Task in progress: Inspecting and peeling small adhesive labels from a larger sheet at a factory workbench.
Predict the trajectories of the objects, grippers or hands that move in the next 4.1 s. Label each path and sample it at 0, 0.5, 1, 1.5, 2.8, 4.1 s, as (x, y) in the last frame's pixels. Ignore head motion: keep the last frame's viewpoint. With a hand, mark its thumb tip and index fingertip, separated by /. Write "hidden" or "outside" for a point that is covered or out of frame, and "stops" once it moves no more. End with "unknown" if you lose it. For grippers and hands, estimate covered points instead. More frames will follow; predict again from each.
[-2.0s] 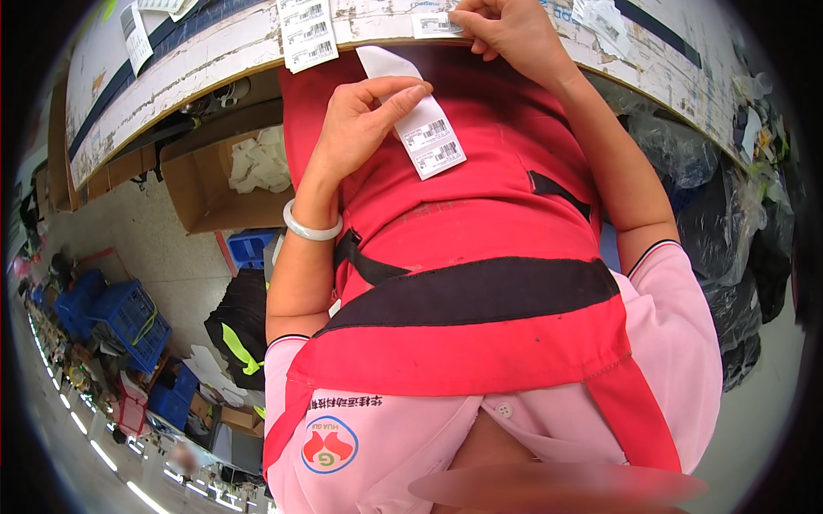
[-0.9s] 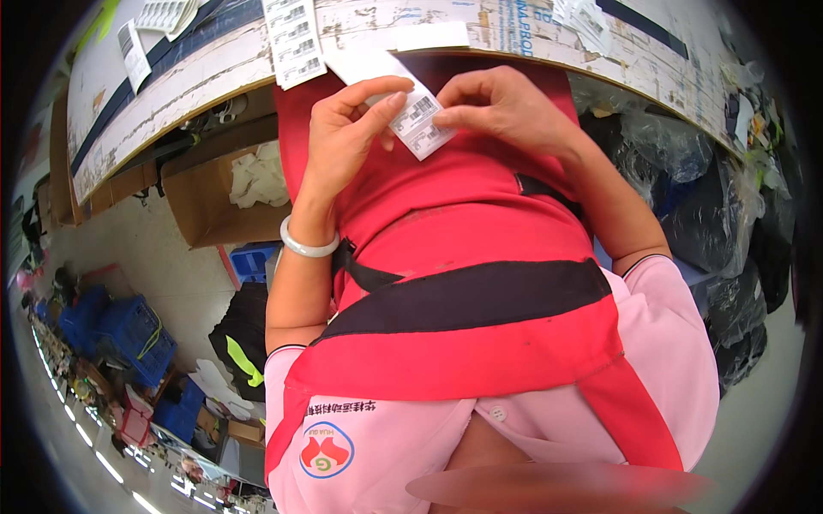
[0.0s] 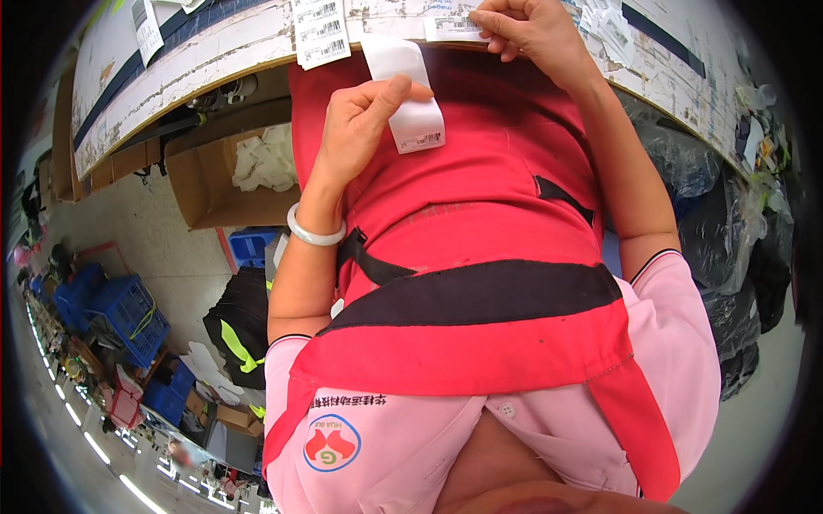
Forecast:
small barcode label: (455, 26) (450, 26) (448, 27) (593, 18) hidden hidden
small barcode label: (420, 140) (421, 142) (422, 142) (434, 137) (456, 30) (450, 28)
left hand: (403, 80)/(425, 97) (412, 85)/(426, 97) (414, 89)/(428, 96) (426, 111)/(430, 89) (404, 98)/(432, 107) (429, 111)/(441, 112)
right hand: (479, 14)/(481, 22) (474, 17)/(476, 25) (469, 18)/(471, 28) (616, 25)/(612, 29) (484, 24)/(483, 30) (474, 18)/(475, 28)

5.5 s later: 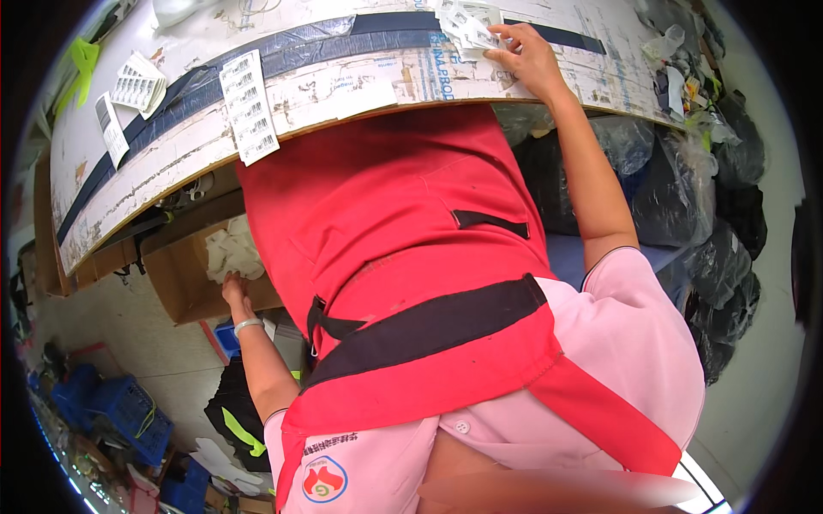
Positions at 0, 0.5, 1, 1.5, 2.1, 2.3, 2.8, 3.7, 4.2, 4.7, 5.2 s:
strip of barcode labels: (248, 105) (248, 105) (247, 113) (262, 169) (301, 213) (310, 203) (310, 205) (339, 182) stops
small barcode label: hidden hidden hidden (223, 139) (288, 178) (301, 165) (304, 167) (379, 49) (372, 67) (366, 84) (360, 101)
small barcode label: hidden hidden hidden (238, 150) hidden hidden hidden (343, 161) (342, 161) (342, 161) (334, 155)
small barcode label: hidden hidden hidden (253, 161) hidden hidden hidden (341, 185) (342, 185) (342, 185) (335, 179)
left hand: (235, 272)/(229, 267) (243, 233)/(233, 226) (251, 200)/(258, 189) (266, 172)/(279, 161) (309, 178)/(320, 177) (312, 164)/(320, 162) (316, 168)/(323, 162) (329, 169)/(335, 165) unknown
right hand: (487, 54)/(491, 31) (311, 134)/(300, 111) (264, 135)/(268, 130) (305, 183)/(306, 170) (308, 161)/(311, 164) (327, 150)/(327, 156) (334, 156)/(332, 164) (405, 52)/(400, 50) (396, 64)/(393, 50) (399, 59)/(397, 54) (380, 89)/(383, 94)

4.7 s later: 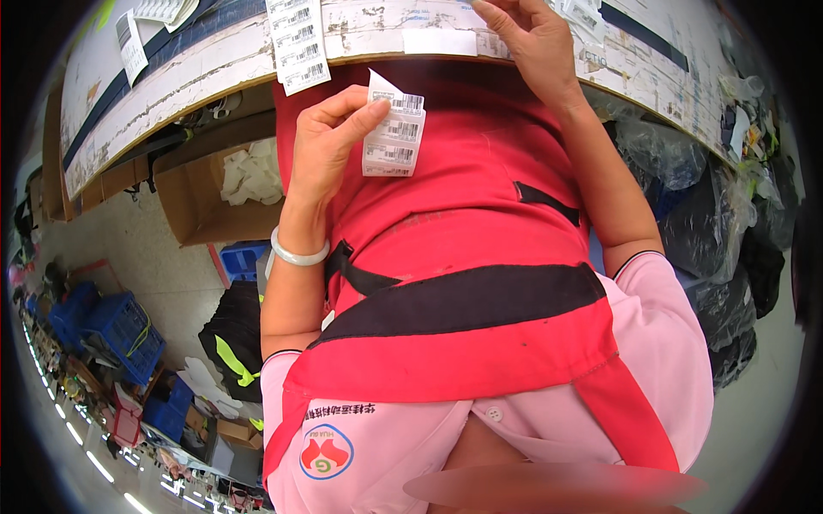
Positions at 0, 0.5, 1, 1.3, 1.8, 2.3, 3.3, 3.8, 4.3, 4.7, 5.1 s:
strip of barcode labels: (393, 128) (387, 125) (389, 126) (390, 127) (395, 128) (392, 130) (376, 128) stops
small barcode label: (443, 24) (432, 40) (430, 39) (429, 41) (428, 41) (569, 18) hidden hidden hidden hidden hidden
small barcode label: (401, 102) (392, 93) (395, 95) (396, 97) (400, 98) (398, 98) (419, 48) (427, 38) (427, 39) (432, 39) (577, 24)
small barcode label: (396, 128) (389, 119) (392, 121) (393, 122) (397, 124) (394, 125) (374, 123) (382, 126) stops
left hand: (383, 106)/(390, 104) (375, 98)/(382, 95) (377, 99)/(386, 96) (379, 101)/(388, 98) (384, 101)/(392, 100) (380, 101)/(389, 100) (350, 75)/(373, 90) (360, 79)/(381, 86) (361, 79)/(382, 88) (367, 78)/(387, 90) (360, 76)/(386, 87)
right hand: (488, 6)/(486, 1) (458, 32)/(459, 38) (453, 34)/(456, 41) (452, 34)/(456, 42) (452, 36)/(457, 47) (583, 27)/(592, 38) (445, 56)/(444, 50) (447, 29)/(450, 38) (447, 31)/(449, 37) (458, 28)/(460, 38) (594, 31)/(600, 36)

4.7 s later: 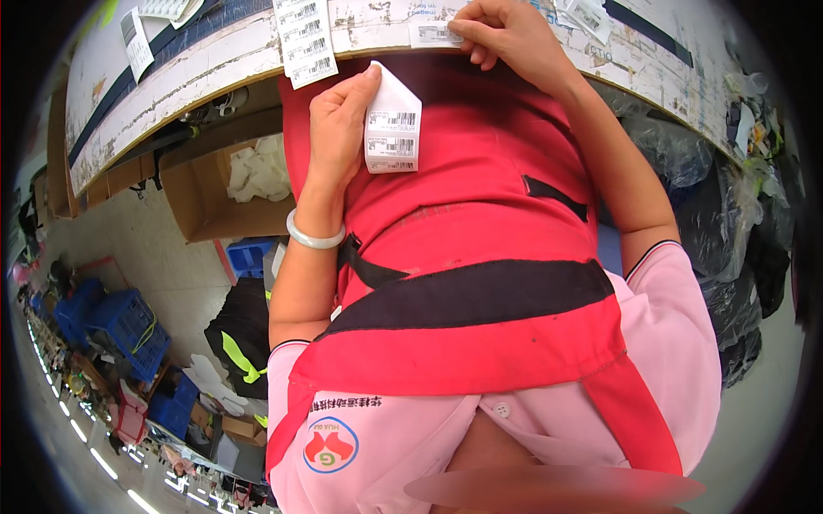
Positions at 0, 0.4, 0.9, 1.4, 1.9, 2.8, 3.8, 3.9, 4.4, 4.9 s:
strip of barcode labels: (392, 121) (387, 122) (389, 113) (392, 124) (388, 124) (389, 122) (391, 125) (393, 115) (400, 106) (416, 115)
small barcode label: (436, 33) (580, 18) hidden hidden hidden hidden hidden hidden hidden hidden
small barcode label: (392, 120) (386, 121) (389, 106) (382, 106) (440, 32) (431, 34) (585, 15) (576, 20) hidden hidden
small barcode label: (391, 146) (388, 147) (391, 130) (395, 126) (390, 134) (388, 124) (391, 117) (393, 107) (394, 93) (418, 66)
left hand: (372, 72)/(392, 85) (365, 71)/(391, 81) (352, 59)/(377, 60) (400, 117)/(401, 95) (374, 87)/(394, 91) (371, 81)/(389, 80) (374, 98)/(385, 82) (373, 98)/(388, 81) (399, 98)/(402, 77) (395, 107)/(415, 113)
right hand: (461, 22)/(464, 32) (597, 26)/(603, 30) (406, 128)/(411, 133) (415, 99)/(413, 100) (464, 24)/(464, 27) (457, 27)/(458, 34) (601, 25)/(601, 27) (593, 32)/(593, 34) (423, 108)/(422, 114) (445, 59)/(441, 63)

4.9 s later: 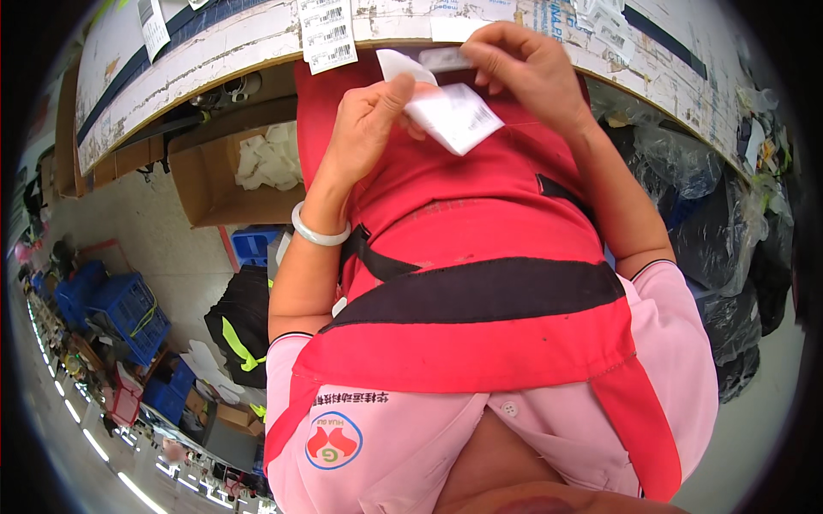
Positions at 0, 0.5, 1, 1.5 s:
strip of barcode labels: (440, 105) (424, 118) stops
small barcode label: (445, 58) (463, 26) stops
right hand: (473, 54)/(467, 57) (490, 19)/(489, 27) stops

